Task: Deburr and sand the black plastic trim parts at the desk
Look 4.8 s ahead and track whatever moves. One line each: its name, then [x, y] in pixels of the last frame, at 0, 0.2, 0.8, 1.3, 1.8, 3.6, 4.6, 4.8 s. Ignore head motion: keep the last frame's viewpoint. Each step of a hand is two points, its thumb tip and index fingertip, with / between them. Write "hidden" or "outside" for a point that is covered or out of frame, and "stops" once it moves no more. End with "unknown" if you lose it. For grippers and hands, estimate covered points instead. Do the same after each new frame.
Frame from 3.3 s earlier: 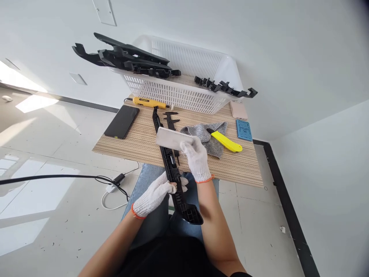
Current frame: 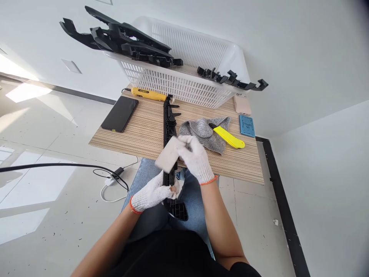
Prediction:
white and grey sanding block: [170, 155] [176, 147] [167, 162] [169, 157] hidden [194, 136] [176, 151] [174, 147]

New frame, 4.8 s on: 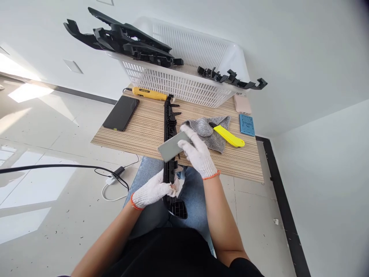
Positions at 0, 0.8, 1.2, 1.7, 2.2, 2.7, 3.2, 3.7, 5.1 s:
long black plastic trim part: [170, 162] [169, 159] [168, 163] [168, 163] [169, 162] [169, 161] [170, 160] [163, 157] hidden
white and grey sanding block: [174, 146] [169, 157] [172, 148] [172, 149] [171, 150] [171, 153] [168, 162] [197, 133] [186, 138]
left hand: [176, 192]/[173, 191] [174, 193]/[171, 192] [174, 191]/[172, 191] [172, 193]/[171, 191] [173, 193]/[171, 192] [174, 194]/[172, 193] [172, 189]/[165, 191] [168, 174]/[165, 179] unknown
right hand: [177, 142]/[178, 128] [172, 147]/[170, 135] [175, 143]/[172, 133] [174, 143]/[171, 133] [175, 143]/[170, 134] [175, 145]/[172, 135] [171, 153]/[169, 142] [207, 127]/[204, 125] [197, 132]/[195, 125]

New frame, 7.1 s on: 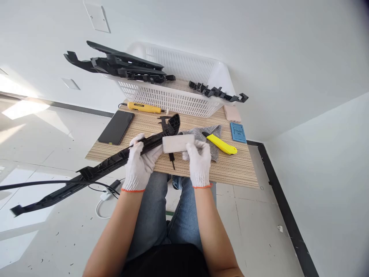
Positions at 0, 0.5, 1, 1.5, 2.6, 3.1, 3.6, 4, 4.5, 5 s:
white and grey sanding block: [178, 143] [172, 148] [174, 145] [176, 143] [177, 142] [175, 142] [166, 158] [169, 147] [166, 145] [187, 140]
right hand: [186, 143]/[193, 144] [184, 144]/[183, 143] [174, 143]/[181, 141] [175, 139]/[182, 143] [179, 137]/[183, 141] [177, 138]/[179, 144] [169, 151]/[176, 150] [164, 148]/[172, 146] [165, 147]/[170, 145] [186, 141]/[193, 139]

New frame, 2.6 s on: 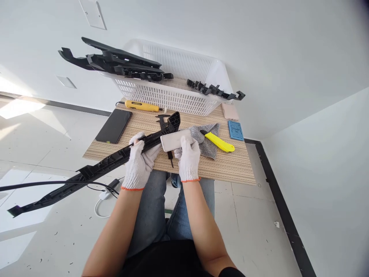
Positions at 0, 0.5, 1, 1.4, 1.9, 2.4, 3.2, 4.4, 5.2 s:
long black plastic trim part: [104, 165] [106, 162] [105, 162] [101, 166] [101, 166] [102, 167] [100, 170] [105, 165] [93, 152]
white and grey sanding block: [176, 140] [174, 140] [165, 156] [167, 145] [165, 144] [185, 138] [169, 142] [203, 139] [202, 140]
left hand: [144, 139]/[140, 135] [139, 137]/[136, 135] [142, 139]/[137, 138] [144, 141]/[139, 138] [144, 139]/[140, 138] [142, 140]/[138, 137] [145, 141]/[141, 139] [146, 143]/[141, 141] [154, 146]/[146, 146]
right hand: [177, 135]/[182, 140] [175, 136]/[178, 142] [168, 149]/[174, 148] [163, 146]/[170, 145] [163, 145]/[169, 143] [185, 140]/[191, 137] [170, 142]/[178, 140] [202, 139]/[205, 140] [190, 151]/[215, 133]

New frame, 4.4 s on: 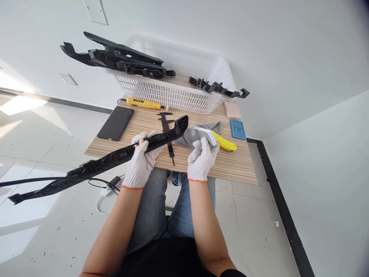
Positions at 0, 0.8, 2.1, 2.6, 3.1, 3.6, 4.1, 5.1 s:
long black plastic trim part: [106, 162] [95, 148] [93, 136] [87, 137] stops
white and grey sanding block: [205, 137] [203, 138] [196, 143] [195, 142] [182, 149] [175, 156] [191, 146] [174, 166]
left hand: [147, 141]/[142, 138] [156, 143]/[148, 144] [127, 126]/[131, 136] [124, 126]/[128, 137] stops
right hand: [203, 138]/[207, 139] [191, 149]/[217, 132] [197, 146]/[210, 140] [197, 141]/[204, 133] [188, 146]/[194, 138] [182, 150]/[188, 140] [194, 144]/[200, 138] [182, 155]/[185, 143]

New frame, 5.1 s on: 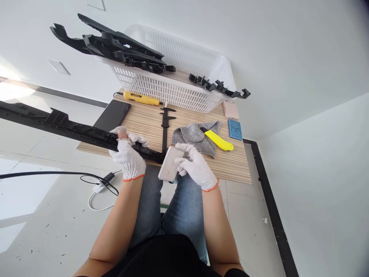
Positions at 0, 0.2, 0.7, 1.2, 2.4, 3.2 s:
white and grey sanding block: [171, 164] [189, 144] [186, 144] [196, 137] hidden [172, 157]
left hand: [117, 121]/[122, 131] [117, 123]/[120, 131] [119, 119]/[121, 130] [117, 120]/[122, 131] [116, 121]/[121, 131] [118, 128]/[121, 130]
right hand: [179, 153]/[182, 141] [192, 146]/[196, 136] [192, 145]/[196, 134] [198, 141]/[203, 137] unknown

